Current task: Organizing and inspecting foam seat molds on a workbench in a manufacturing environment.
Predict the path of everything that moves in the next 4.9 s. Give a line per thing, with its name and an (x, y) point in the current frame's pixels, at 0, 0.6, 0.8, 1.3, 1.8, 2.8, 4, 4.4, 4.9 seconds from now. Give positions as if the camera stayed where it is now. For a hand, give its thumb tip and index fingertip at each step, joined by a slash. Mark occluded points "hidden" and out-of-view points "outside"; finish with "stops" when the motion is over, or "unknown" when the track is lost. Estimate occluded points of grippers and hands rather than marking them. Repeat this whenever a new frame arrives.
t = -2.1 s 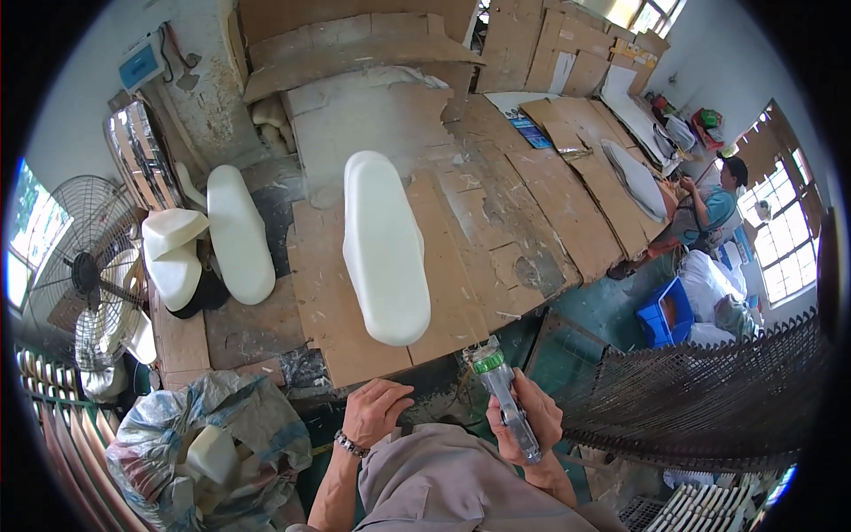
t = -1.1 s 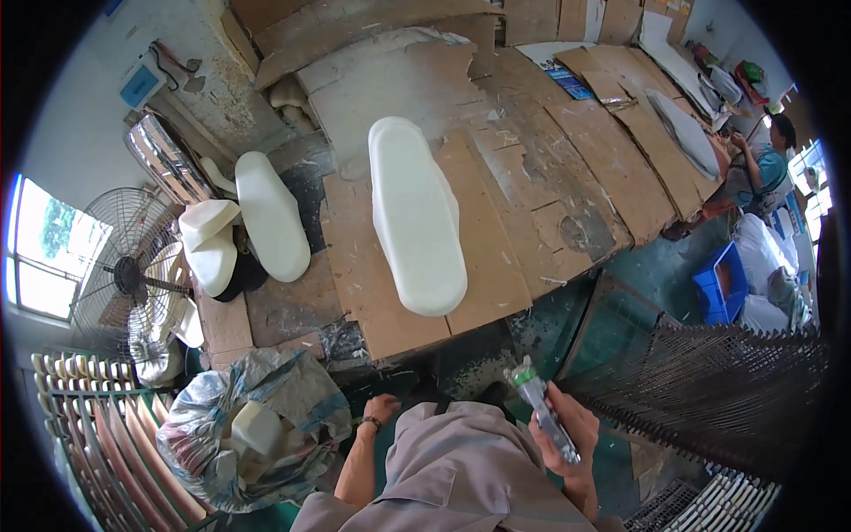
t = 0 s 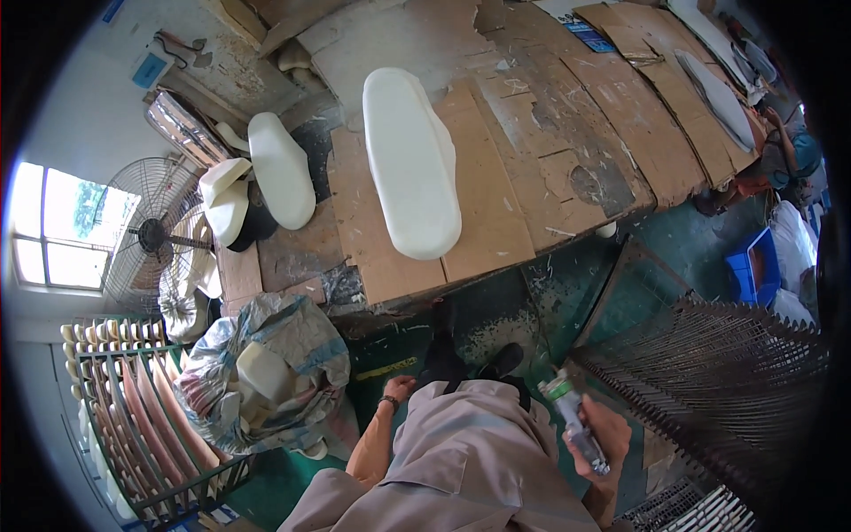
metal spray gun with green collar: (574, 420) (579, 440) (577, 443) (596, 429) (565, 389) (435, 344) (435, 310) (422, 304) (416, 301)
white foam seat mold: (411, 164) (411, 164) (411, 164) (411, 164) (414, 160) (232, 240) (243, 190) (253, 159) (264, 162)
left hand: (415, 379)/(414, 377) (417, 357)/(419, 353) (414, 324)/(416, 317) (408, 257)/(402, 246) (413, 242)/(410, 225) (282, 303)/(270, 288) (264, 240)/(257, 230) (266, 213)/(261, 204) (279, 218)/(280, 218)
right hand: (566, 439)/(578, 402) (574, 452)/(583, 416) (576, 453)/(583, 417) (587, 439)/(606, 403) (554, 399)/(572, 362) (437, 353)/(435, 321) (429, 323)/(441, 296) (421, 317)/(426, 289) (413, 315)/(421, 285)

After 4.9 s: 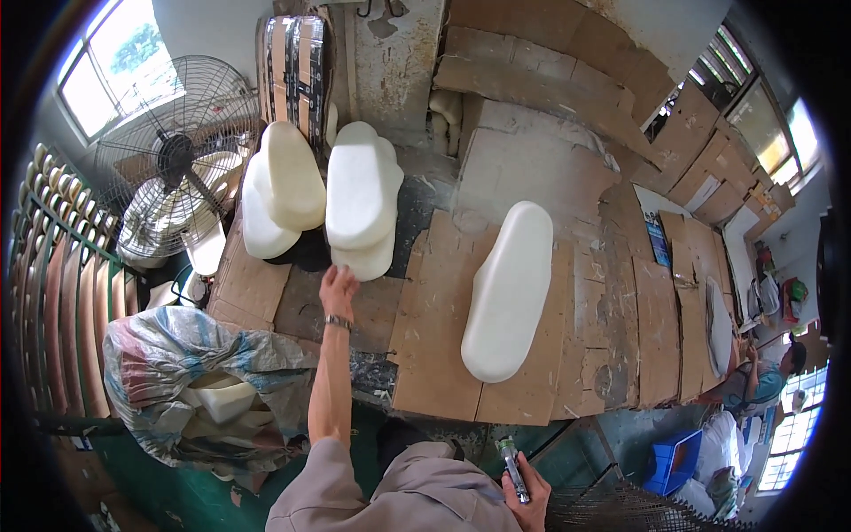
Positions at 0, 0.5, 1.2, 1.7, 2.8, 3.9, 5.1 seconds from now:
metal spray gun with green collar: (513, 469) (513, 474) (532, 494) (547, 502) outside outside (603, 517)
left hand: (344, 268)/(339, 264) (511, 492)/(531, 490) outside (505, 450)/(517, 430) (393, 433)/(393, 426) (398, 464)/(396, 457) (460, 368)/(454, 351)
right hand: (509, 480)/(520, 457) (508, 487)/(526, 457) (526, 504)/(542, 482) (536, 510)/(559, 487) outside/(593, 515) outside (596, 520)/(615, 499)

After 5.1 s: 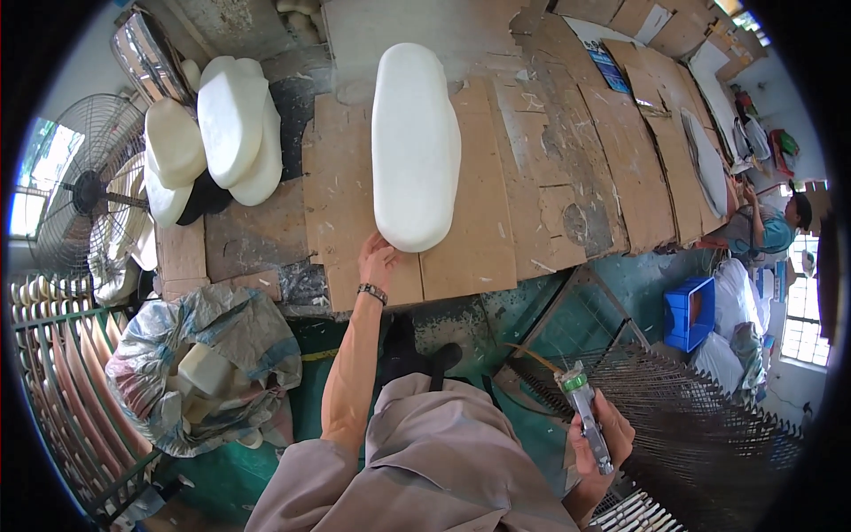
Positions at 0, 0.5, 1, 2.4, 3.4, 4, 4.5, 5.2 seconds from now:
metal spray gun with green collar: (585, 418) (566, 381) (484, 307) (477, 348) (548, 358) (573, 368) (576, 399) (574, 429)
white foam seat mold: (415, 146) (406, 141) (301, 97) (218, 127) stops
white foam seat mold: hidden hidden (379, 132) (425, 156) (414, 156) stops
left hand: (389, 246)/(381, 230) (396, 223)/(392, 210) (283, 215)/(282, 186) (421, 236)/(400, 224) (410, 249)/(406, 240) (404, 256)/(401, 246) (403, 254)/(400, 244) (391, 288)/(385, 281)
right hand: (576, 423)/(598, 391) (556, 391)/(574, 351) (484, 316)/(486, 270) (475, 359)/(465, 324) (539, 371)/(553, 335) (563, 375)/(587, 337) (571, 407)/(590, 371) (570, 439)/(584, 406)

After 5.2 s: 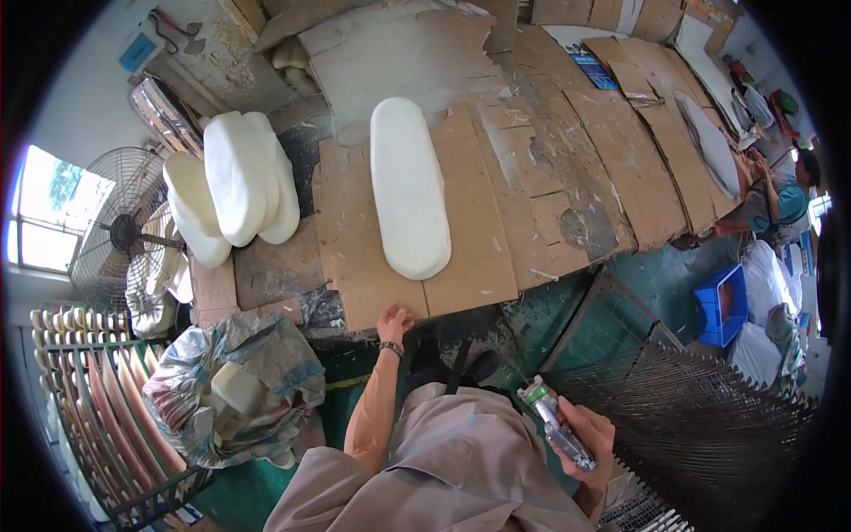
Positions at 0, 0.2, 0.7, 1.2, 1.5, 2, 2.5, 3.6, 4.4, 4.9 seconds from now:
metal spray gun with green collar: (556, 424) (558, 432) (570, 433) (579, 417) (569, 389) (483, 337) (423, 291) (477, 244) (490, 194) (490, 194)
white foam seat mold: (410, 189) (410, 189) (410, 189) (410, 189) (410, 184) (379, 170) (273, 131) (273, 15) stops
left hand: (403, 308)/(398, 303) (395, 338)/(393, 333) (399, 372)/(399, 366) (398, 276)/(393, 268) (411, 267)/(408, 263) (385, 223)/(384, 209) (294, 216)/(288, 195) (308, 123)/(316, 117) (328, 366)/(317, 359) (302, 357)/(293, 338)
right hand: (555, 435)/(563, 399) (563, 435)/(572, 401) (568, 445)/(576, 411) (571, 429)/(584, 393) (563, 400)/(582, 362) (492, 344)/(502, 314) (439, 306)/(439, 274) (477, 265)/(490, 234) (479, 214)/(498, 192) (258, 396)/(235, 377)

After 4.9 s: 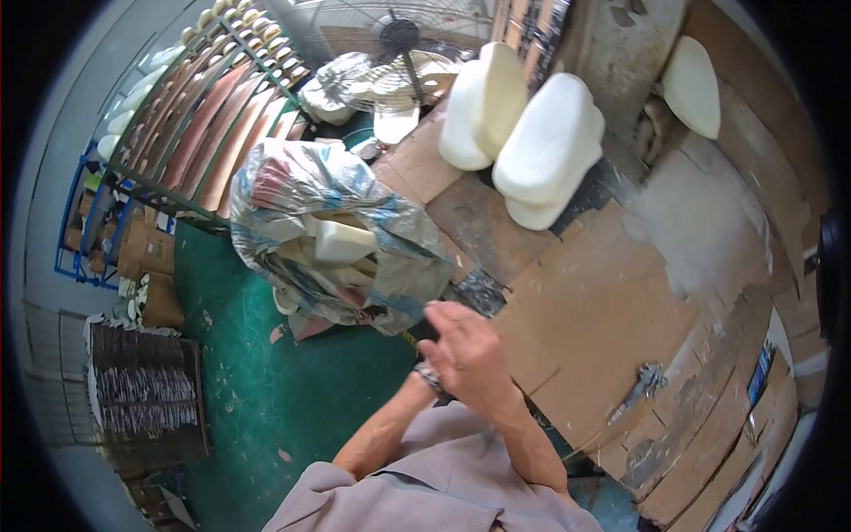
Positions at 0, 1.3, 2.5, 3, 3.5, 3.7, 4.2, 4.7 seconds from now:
white foam seat mold: hidden (365, 217) (627, 321) (608, 290) stops
striped woven sack: (340, 237) (298, 195) (349, 210) (313, 198) (324, 202) (314, 196) (311, 206) (318, 191)
left hand: (476, 345)/(487, 325) (265, 171)/(253, 162) (331, 241)/(329, 238) (271, 186)/(265, 175) (296, 213)/(291, 198) (294, 212)/(279, 199) (279, 212)/(269, 206) (288, 283)/(277, 274)
right hand: (429, 342)/(433, 308) (399, 205)/(414, 192) (578, 377)/(582, 384) (349, 263)/(351, 246) (392, 181)/(402, 158) (356, 221)/(357, 200) (366, 167)/(379, 142) (345, 192)/(356, 168)

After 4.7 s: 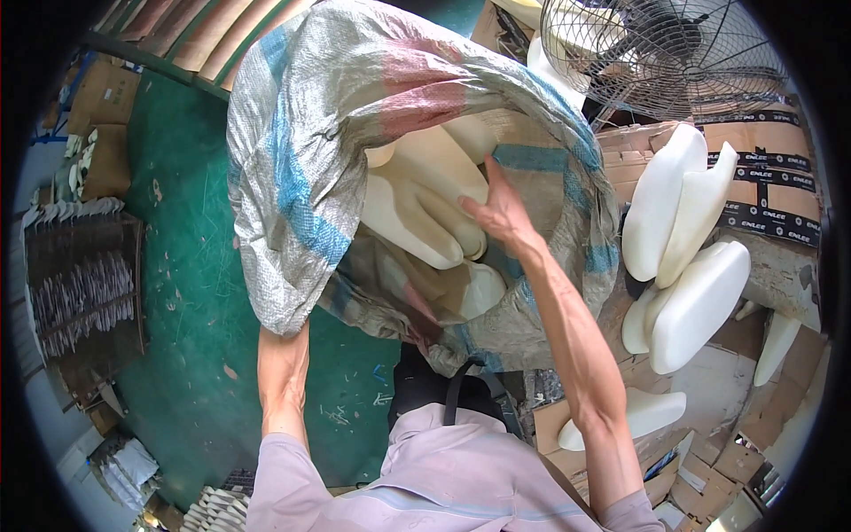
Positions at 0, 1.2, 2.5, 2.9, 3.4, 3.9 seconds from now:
white foam seat mold: (406, 219) (473, 272) (625, 477) (633, 451) (632, 429) (632, 429)
white foam seat mold: hidden hidden (515, 431) (550, 429) (559, 424) (541, 412)
striped woven sack: (419, 180) (406, 220) (602, 481) stops
left hand: (320, 318)/(297, 293) (305, 348)/(286, 323) (491, 508)/(483, 485) (534, 501)/(527, 476) (541, 479)/(543, 451) (541, 455)/(528, 428)
right hand: (464, 198)/(489, 151) (523, 361)/(538, 345) (619, 531)/(632, 518) (662, 458)/(665, 441) (600, 436)/(639, 420) (566, 425)/(591, 397)

